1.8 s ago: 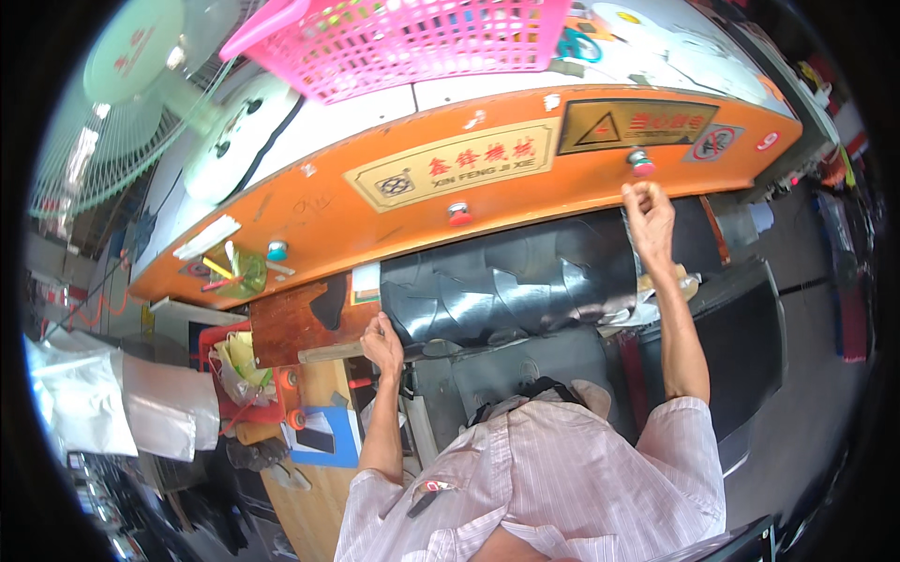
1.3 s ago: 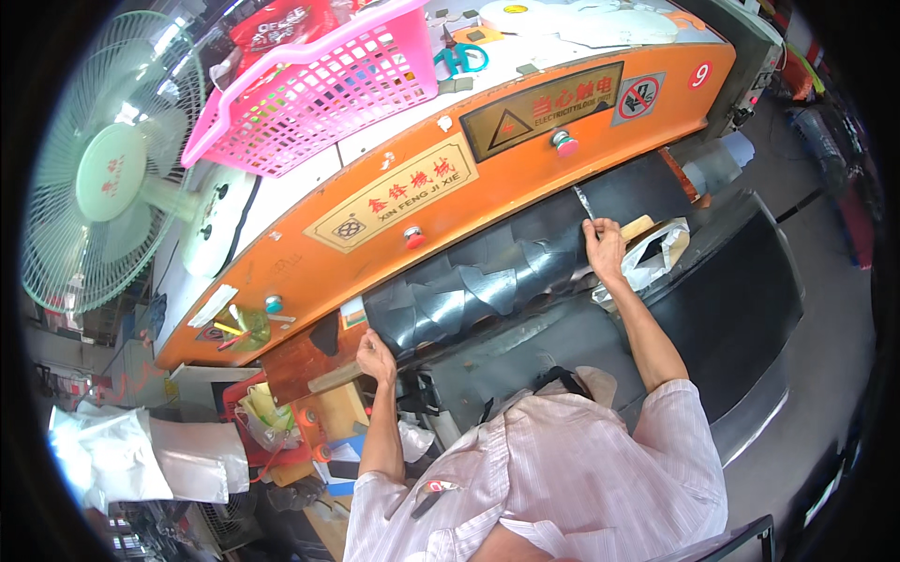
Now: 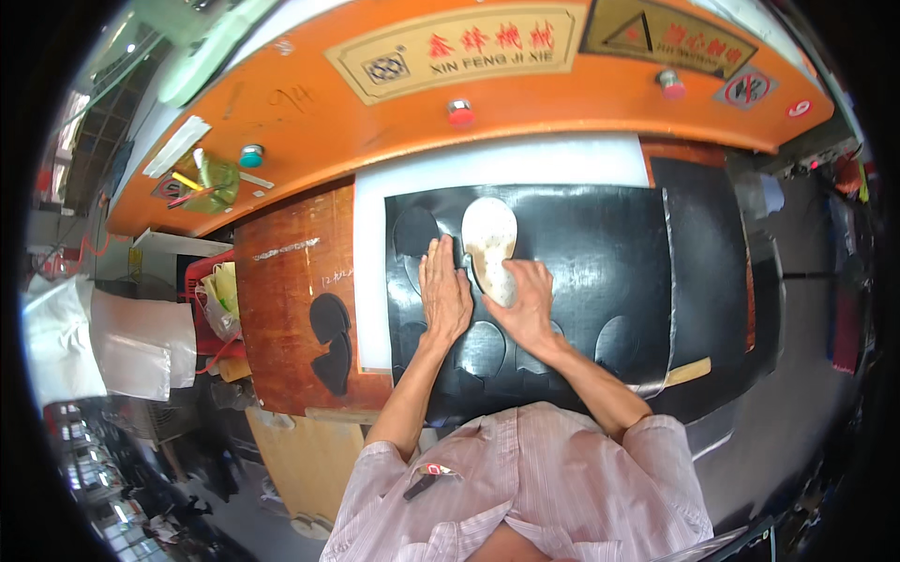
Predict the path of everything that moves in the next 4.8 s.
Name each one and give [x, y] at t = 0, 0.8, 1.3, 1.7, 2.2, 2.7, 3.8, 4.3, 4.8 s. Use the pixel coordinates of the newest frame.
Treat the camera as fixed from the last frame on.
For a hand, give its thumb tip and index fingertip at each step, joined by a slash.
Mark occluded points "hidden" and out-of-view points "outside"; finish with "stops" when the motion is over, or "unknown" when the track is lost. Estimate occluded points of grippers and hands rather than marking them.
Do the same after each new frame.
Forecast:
black leather sheet with cut-outs: [532, 295] [544, 297] [540, 286] [545, 282] [544, 283] [544, 288] [527, 292] [538, 301] [514, 296]
white rust-stained cutting die: [489, 249] [710, 282] stops
bunch of black leather cut pieces: hidden hidden hidden hidden hidden hidden [534, 365] [393, 258] [472, 366]
left hand: [458, 272]/[445, 239] [452, 278]/[452, 261] [591, 366]/[607, 349] [594, 391]/[624, 350] [590, 385]/[619, 339] [585, 369]/[619, 344] [523, 407]/[554, 371] [397, 257]/[417, 242] [473, 405]/[494, 373]
right hand: [487, 296]/[504, 260] [689, 302]/[704, 297] [632, 375]/[634, 354] [635, 353]/[636, 339] [646, 365]/[635, 355] [648, 342]/[633, 349] [561, 391]/[557, 383] [568, 396]/[570, 387] [504, 397]/[503, 397]

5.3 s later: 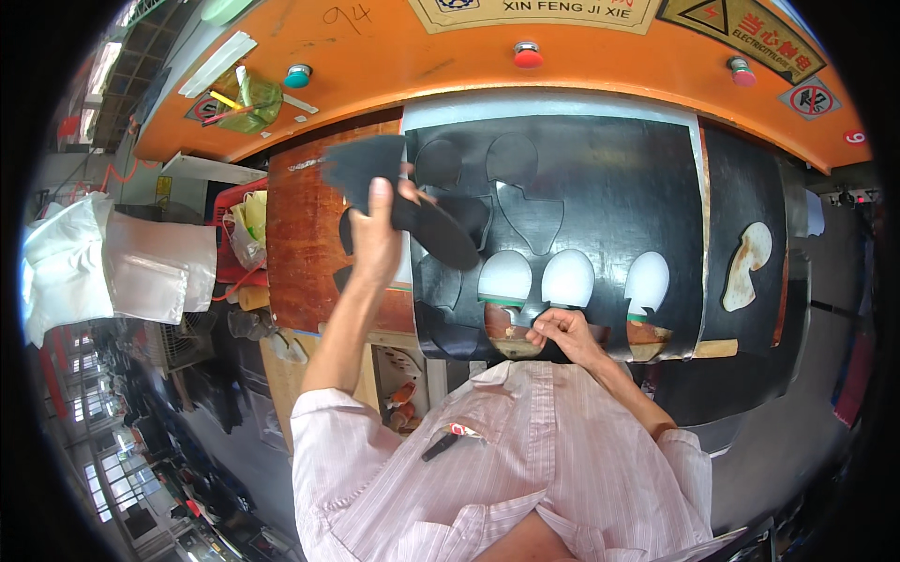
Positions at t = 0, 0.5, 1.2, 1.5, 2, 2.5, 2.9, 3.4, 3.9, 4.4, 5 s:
black leather sheet with cut-outs: [555, 232] [551, 235] [559, 228] [552, 229] [552, 238] [561, 240] [572, 237] [584, 243] [562, 245] [559, 260] [558, 257]
bunch of black leather cut pieces: [398, 201] [438, 294] [443, 298] [446, 294] [339, 188] [525, 209] [536, 227] [519, 183] [393, 160] [444, 241] [344, 180]
left hand: [381, 178]/[413, 184] [427, 328]/[453, 300] [427, 344]/[462, 306] [430, 323]/[461, 302] [335, 181]/[338, 161] [510, 241]/[539, 215] [513, 289]/[537, 229] [497, 192]/[507, 206] [416, 195]/[415, 165] [447, 293]/[468, 254] [355, 174]/[383, 168]
right hand: [536, 324]/[531, 330] [515, 350]/[514, 332] [476, 332]/[469, 322] [480, 328]/[475, 322] [479, 350]/[494, 342] [571, 323]/[568, 316] [543, 297]/[537, 295] [554, 282]/[536, 286] [532, 298]/[540, 295] [488, 299]/[485, 298] [510, 295]/[501, 293]

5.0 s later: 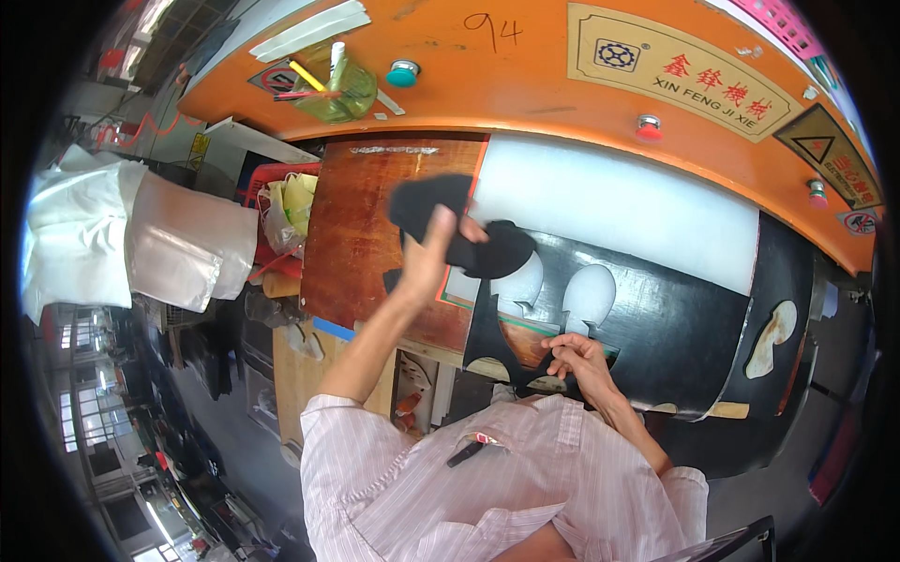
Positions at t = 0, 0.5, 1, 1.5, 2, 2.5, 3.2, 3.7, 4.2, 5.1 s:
black leather sheet with cut-outs: [605, 320] [615, 314] [605, 310] [605, 310] [605, 310] [605, 310] [618, 318] [624, 270] [600, 281] [613, 186]
white rust-stained cutting die: [771, 339] [771, 339] [771, 339] [771, 339] [771, 339] [771, 339] [771, 339] [771, 339] [775, 313] [365, 412]
bunch of black leather cut pieces: [457, 228] [473, 273] [427, 284] [419, 252] [413, 248] [349, 249] [338, 252] stops
stack of black leather cut pieces: [395, 278] [395, 278] [395, 278] [395, 278] [410, 253] [349, 252] [337, 255] stops
left hand: [448, 207]/[474, 204] [454, 258]/[481, 247] [399, 305]/[401, 294] [435, 284]/[414, 269] [441, 242]/[399, 220] [364, 250]/[334, 227] [468, 317]/[465, 329] [518, 339]/[513, 337] [568, 364]/[552, 345] [628, 332]/[619, 301]
right hand: [556, 350]/[549, 346] [558, 292]/[559, 271] [460, 256]/[461, 251] [504, 242]/[505, 234] [624, 316]/[625, 309] [660, 322]/[657, 321] [712, 374]/[712, 388] [737, 326]/[755, 322] [753, 321]/[772, 321] [403, 417]/[387, 394]

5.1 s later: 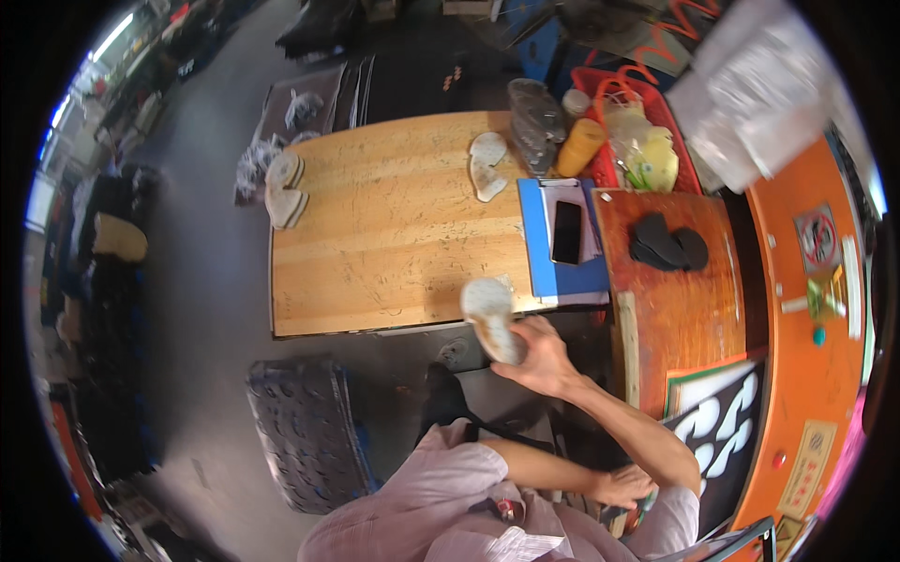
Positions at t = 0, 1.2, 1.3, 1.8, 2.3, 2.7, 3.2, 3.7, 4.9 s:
black leather sheet with cut-outs: [710, 443] [712, 451] [693, 464] [683, 477] stops
white rust-stained cutting die: [491, 318] [365, 243] stops
white speckled cutting die: [485, 166] [479, 214] [481, 248] [724, 491] [713, 547] [719, 539] [715, 523] [712, 522] [674, 505]
left hand: [630, 508]/[651, 490] [605, 516]/[615, 497] [597, 521]/[607, 503] [614, 490]/[621, 476] [601, 470]/[616, 457] stops
right hand: [498, 369]/[511, 332] [460, 229]/[470, 227] [466, 270]/[469, 270] [680, 511]/[695, 485] outside/[696, 535] [695, 554]/[702, 526] [703, 519]/[697, 503] [703, 517]/[694, 501] [621, 517]/[656, 517]

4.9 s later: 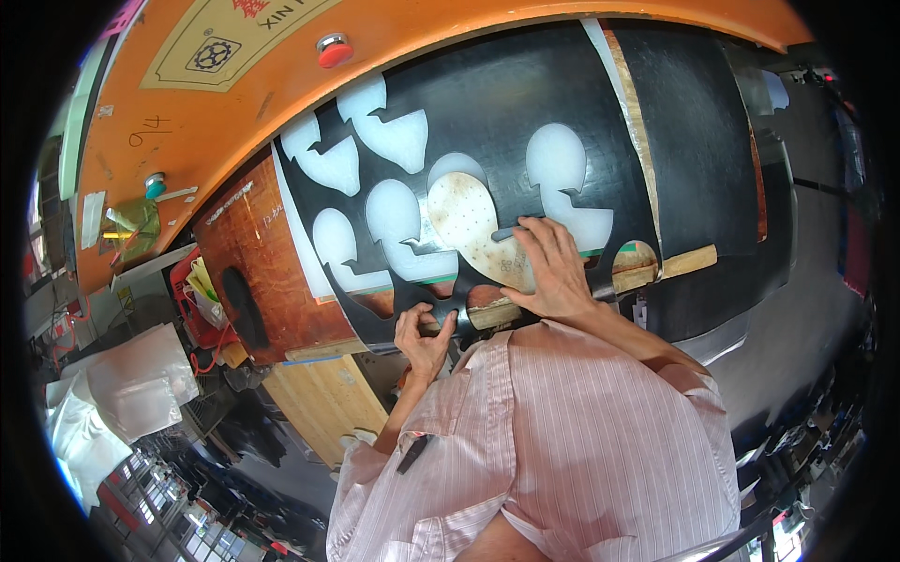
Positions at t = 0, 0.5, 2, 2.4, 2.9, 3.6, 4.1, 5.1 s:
black leather sheet with cut-outs: [457, 176] [455, 158] [456, 180] [460, 186] [457, 172] [455, 112] [455, 116] [464, 197]
white speckled cutting die: [478, 232] [491, 233] [484, 119] [451, 119] [444, 105] hidden hidden [459, 142]
wooden sliding tray with white cutting board: [453, 176] [453, 176] [453, 176] [453, 176] [453, 173] [451, 114] [450, 117] [459, 196]
left hand: [449, 314]/[428, 308] [449, 314]/[428, 306] [483, 305]/[461, 290] [491, 295]/[477, 282] [486, 278]/[472, 268] [436, 162]/[429, 170] [429, 153]/[423, 165] [450, 183]/[424, 144]
right hand: [511, 287]/[517, 230] [541, 266]/[522, 225] [520, 175]/[524, 128] [486, 170]/[492, 127] [479, 152]/[491, 110] outside/[643, 13] [626, 89]/[626, 111] [471, 188]/[482, 147]

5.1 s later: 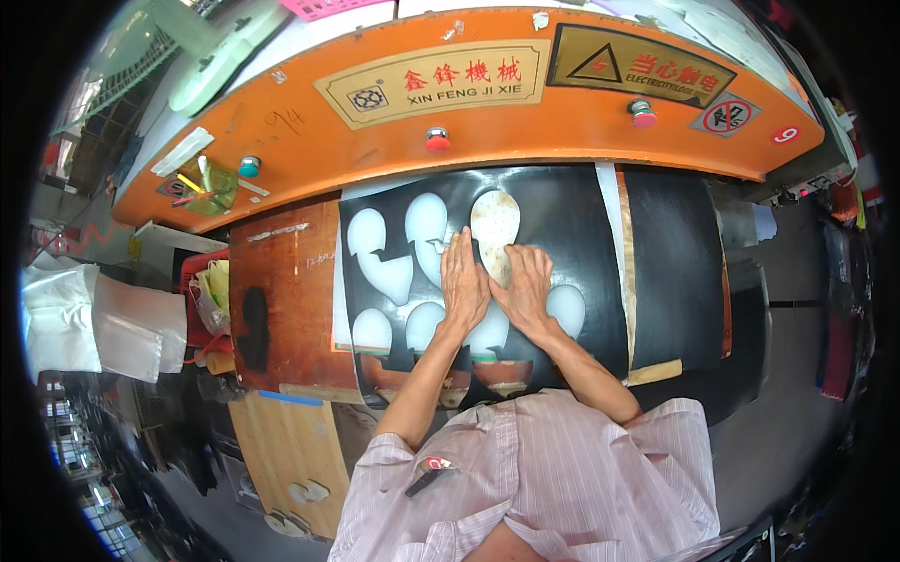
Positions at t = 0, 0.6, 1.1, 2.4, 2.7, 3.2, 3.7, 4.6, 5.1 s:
black leather sheet with cut-outs: [482, 281] [482, 291] [487, 263] [483, 216] [485, 249] [495, 297] [507, 315] [500, 332] [496, 336]
white speckled cutting die: [495, 235] [555, 232] [569, 195] [569, 195] [569, 195] [567, 260] [660, 268] [658, 303] [658, 303]
wooden sliding tray with white cutting board: [478, 278] [478, 278] [483, 258] [479, 215] [482, 247] [492, 283] stops
left hand: [474, 268]/[463, 232] [476, 290]/[474, 259] [460, 345]/[457, 334] [460, 249]/[452, 259] [466, 308]/[460, 309] [527, 288]/[527, 252] [554, 310]/[554, 278] [571, 379]/[588, 330] [563, 349]/[586, 328]
right hand: [489, 276]/[505, 246] [561, 278]/[570, 248] [619, 214]/[620, 211] [534, 238]/[539, 252] [538, 304]/[544, 310] [558, 303]/[575, 269] [635, 303]/[653, 283] [604, 362]/[609, 359] [605, 358]/[599, 364]

